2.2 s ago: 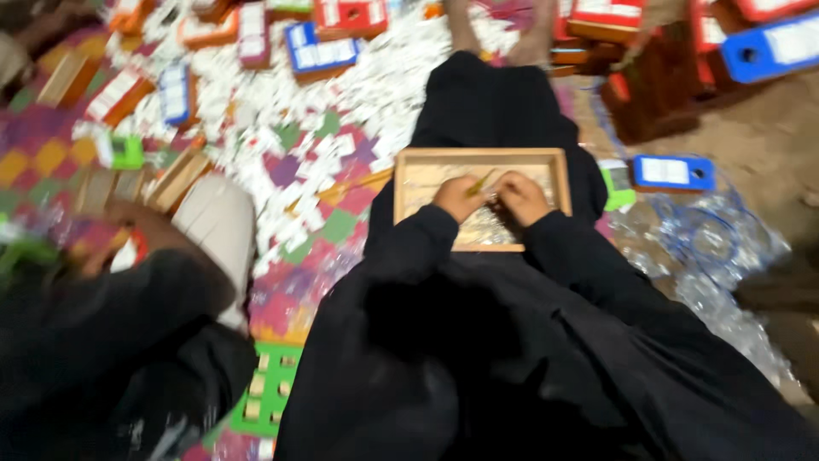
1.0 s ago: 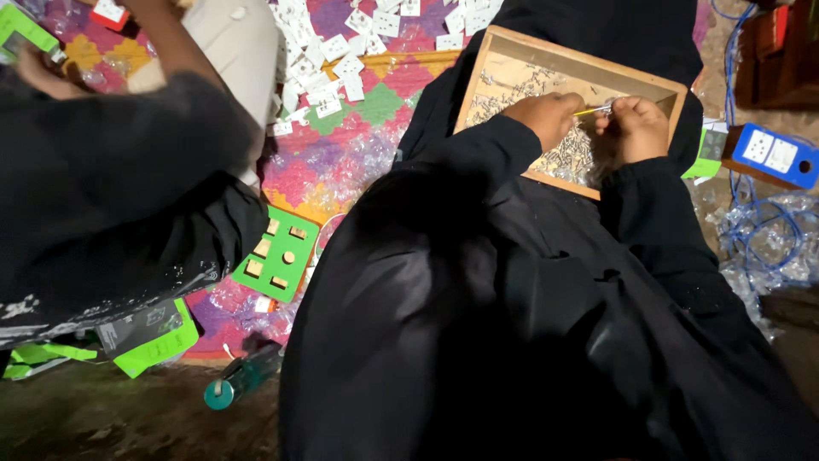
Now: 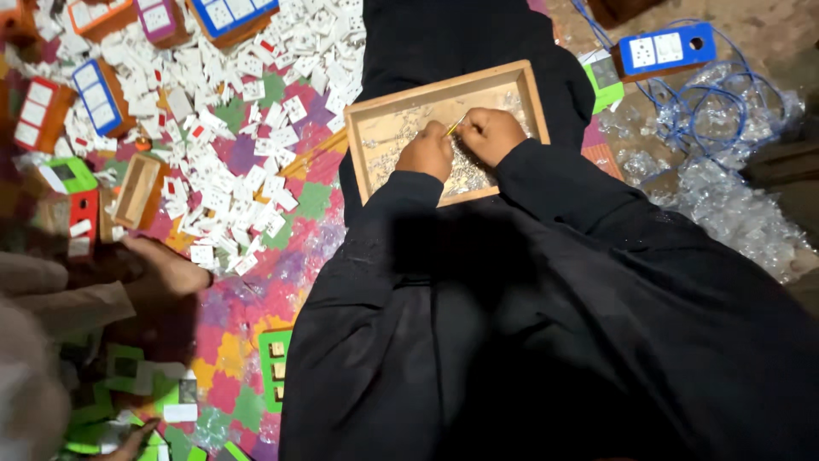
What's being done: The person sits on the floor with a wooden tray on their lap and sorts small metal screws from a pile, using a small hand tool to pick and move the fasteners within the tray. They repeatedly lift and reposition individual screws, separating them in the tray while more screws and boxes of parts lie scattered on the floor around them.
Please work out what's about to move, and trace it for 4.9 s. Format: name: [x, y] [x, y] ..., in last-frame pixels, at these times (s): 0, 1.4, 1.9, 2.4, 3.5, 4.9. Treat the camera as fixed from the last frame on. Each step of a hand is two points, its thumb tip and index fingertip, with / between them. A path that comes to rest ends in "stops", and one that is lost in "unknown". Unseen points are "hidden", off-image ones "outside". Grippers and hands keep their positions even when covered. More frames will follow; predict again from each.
small yellow screwdriver: [453, 128] [423, 120] [428, 131] [442, 142] [416, 135] hidden
small clear plastic screw packet: [459, 129] [459, 148] [454, 152] [452, 144] hidden hidden
left hand: [449, 136]/[442, 134] [425, 129]/[420, 127] [434, 140]/[431, 139] [451, 150]/[447, 146] [414, 146]/[409, 140] [296, 163]/[288, 163]
right hand: [462, 126]/[467, 130] [459, 148]/[467, 151] [460, 148]/[461, 151] [454, 149]/[458, 150] [488, 106]/[488, 117] unknown

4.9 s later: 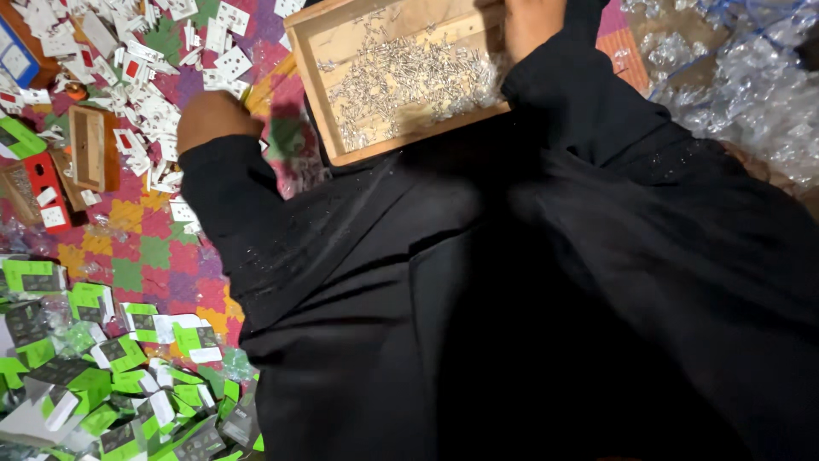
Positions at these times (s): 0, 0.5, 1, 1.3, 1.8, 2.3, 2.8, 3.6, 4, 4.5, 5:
small yellow screwdriver: hidden hidden [388, 43] [411, 38] [408, 39] [432, 48] [438, 28] [430, 26] [434, 24] [422, 20] [422, 25]
wooden tray of screws: hidden hidden [409, 64] [420, 48] stops
small clear plastic screw packet: hidden hidden hidden [438, 52] [431, 39] [444, 42] [456, 16] [441, 19] [447, 14] [438, 33] [439, 37]
left hand: [255, 85]/[246, 86] [374, 110]/[371, 107] [404, 63]/[404, 62] [429, 54]/[432, 43] [430, 50]/[429, 53] [435, 55]/[426, 52] [428, 47]/[425, 33] [431, 36]/[427, 29] [429, 37]/[422, 32] [430, 36]/[420, 27] [431, 33]/[431, 34]

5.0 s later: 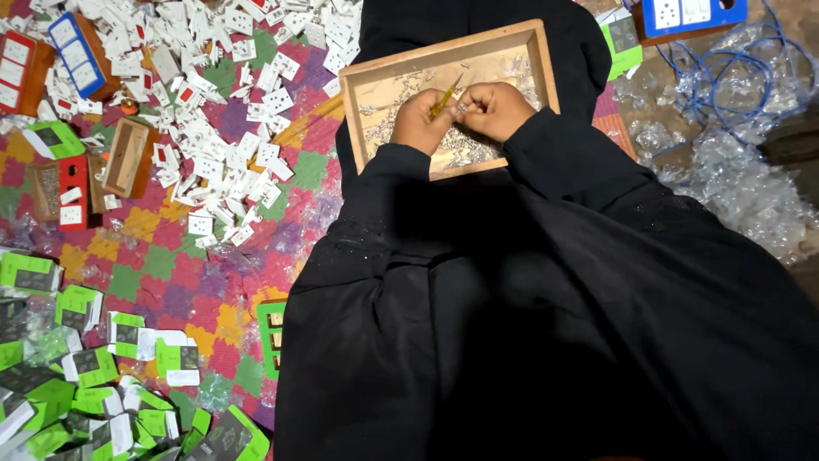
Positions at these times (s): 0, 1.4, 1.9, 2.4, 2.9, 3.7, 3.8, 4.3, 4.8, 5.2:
small yellow screwdriver: [445, 97] [446, 101] [297, 101] [417, 103] [431, 93] [452, 76] [441, 80] [445, 85] [443, 89] [437, 92]
wooden tray of screws: [449, 104] [449, 104] [443, 121] [445, 120] [450, 101] stops
small clear plastic screw packet: hidden hidden hidden hidden hidden [472, 80] [458, 92] stops
left hand: [452, 104]/[452, 105] [450, 114]/[447, 100] [308, 123]/[302, 121] [405, 115]/[412, 104] [533, 84]/[534, 78] [462, 87]/[460, 83] [454, 92]/[453, 87] [458, 97]/[457, 93] stops
right hand: [457, 115]/[465, 117] [466, 107]/[465, 110] [505, 65]/[497, 79] [527, 87]/[537, 53] [513, 85]/[522, 34] [484, 78]/[489, 45] [472, 94]/[470, 71] [469, 105]/[463, 95] [469, 110]/[467, 104] [472, 103]/[474, 104]

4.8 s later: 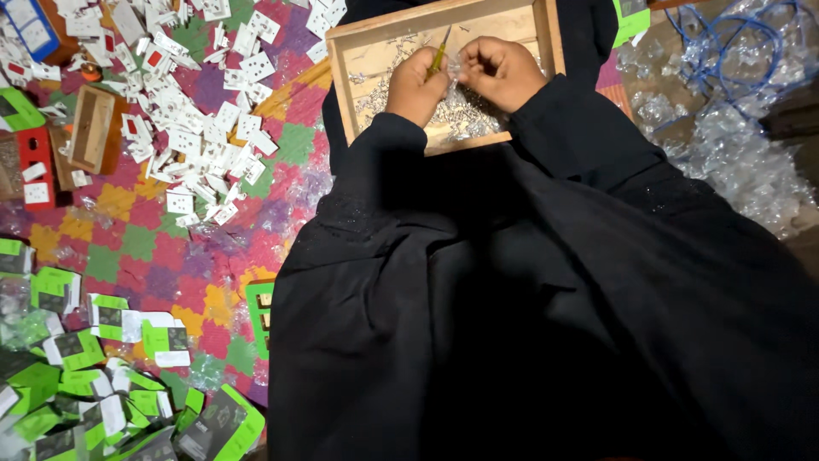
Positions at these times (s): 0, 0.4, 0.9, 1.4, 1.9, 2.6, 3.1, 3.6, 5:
small yellow screwdriver: [439, 55] [432, 58] [446, 64] [446, 57] [444, 57] [444, 64] [458, 55] [464, 53] [448, 55]
small clear plastic screw packet: [454, 67] [457, 63] [459, 69] [459, 67] [459, 67] [456, 72] [476, 48] [472, 49] [464, 70]
right hand: [466, 78]/[464, 72] [469, 70]/[471, 71] [466, 75]/[466, 68] [467, 61]/[469, 65] [469, 63]/[470, 65] [462, 73]/[462, 72] [480, 31]/[481, 40] [473, 34]/[473, 38] [465, 75]/[470, 76]

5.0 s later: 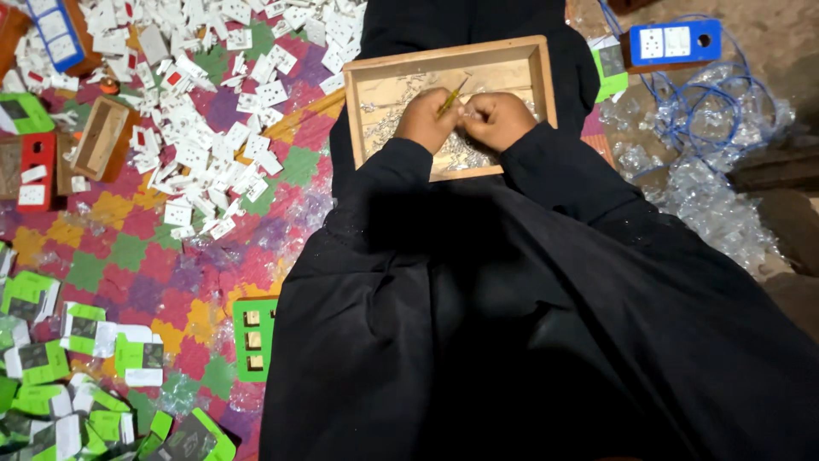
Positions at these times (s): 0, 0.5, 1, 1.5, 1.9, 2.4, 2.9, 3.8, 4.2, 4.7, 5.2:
small yellow screwdriver: [450, 99] [453, 95] [446, 87] [445, 95] [456, 103] [454, 106] [330, 86] [464, 91] [453, 93] [457, 98] [465, 98]
left hand: [462, 106]/[454, 105] [451, 108]/[446, 103] [439, 103]/[434, 96] [443, 106]/[438, 100] [461, 111]/[452, 110] [463, 112]/[453, 107] [347, 87]/[333, 92] [470, 101]/[465, 97] [460, 102]/[455, 98] [462, 108]/[451, 106] [460, 108]/[458, 98]
right hand: [465, 117]/[469, 118] [465, 113]/[471, 116] [465, 117]/[470, 119] [475, 97]/[474, 98] [471, 106]/[472, 105] [472, 109]/[470, 106] [466, 130]/[465, 106] [477, 103]/[481, 106] [469, 103]/[471, 102] [470, 105]/[468, 106] [480, 81]/[480, 84]

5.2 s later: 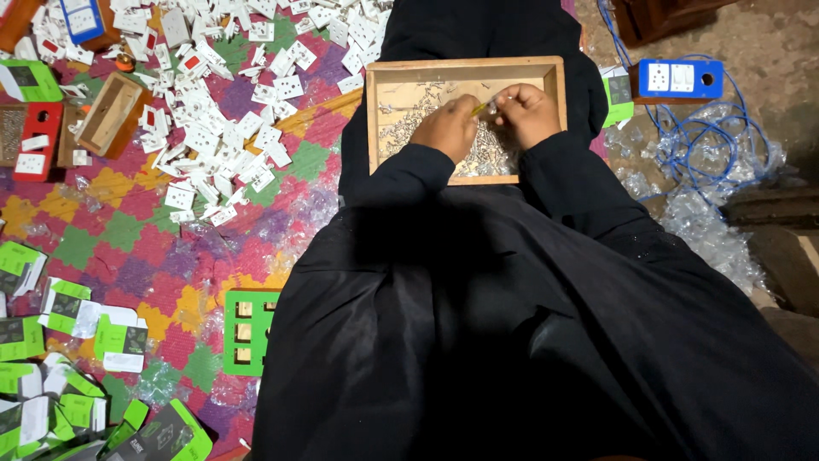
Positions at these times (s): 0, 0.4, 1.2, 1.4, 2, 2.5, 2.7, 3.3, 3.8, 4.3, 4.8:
small yellow screwdriver: [480, 110] [484, 109] [467, 120] [466, 119] [471, 111] [475, 114] [476, 116] [472, 112] [469, 110] [462, 114] [459, 110]
small clear plastic screw packet: [493, 109] [494, 108] [476, 116] [475, 116] [478, 111] [483, 112] [482, 116] [479, 111] [475, 114] [476, 119] [472, 120]
left hand: [475, 119]/[473, 109] [472, 119]/[477, 110] [460, 125]/[461, 120] [460, 125]/[460, 119] [466, 120]/[466, 114] [469, 122]/[468, 117] [467, 124]/[466, 120] [469, 117]/[463, 116] [459, 110]/[452, 111] [478, 123]/[470, 120] [469, 118]/[468, 118]
right hand: [495, 96]/[495, 99] [498, 92]/[499, 97] [477, 113]/[478, 109] [475, 114]/[478, 112] [486, 102]/[483, 93] [490, 104]/[484, 100] [488, 110]/[483, 105] [480, 108]/[478, 110] [475, 132]/[474, 135] [477, 129]/[484, 130] [475, 127]/[478, 127]

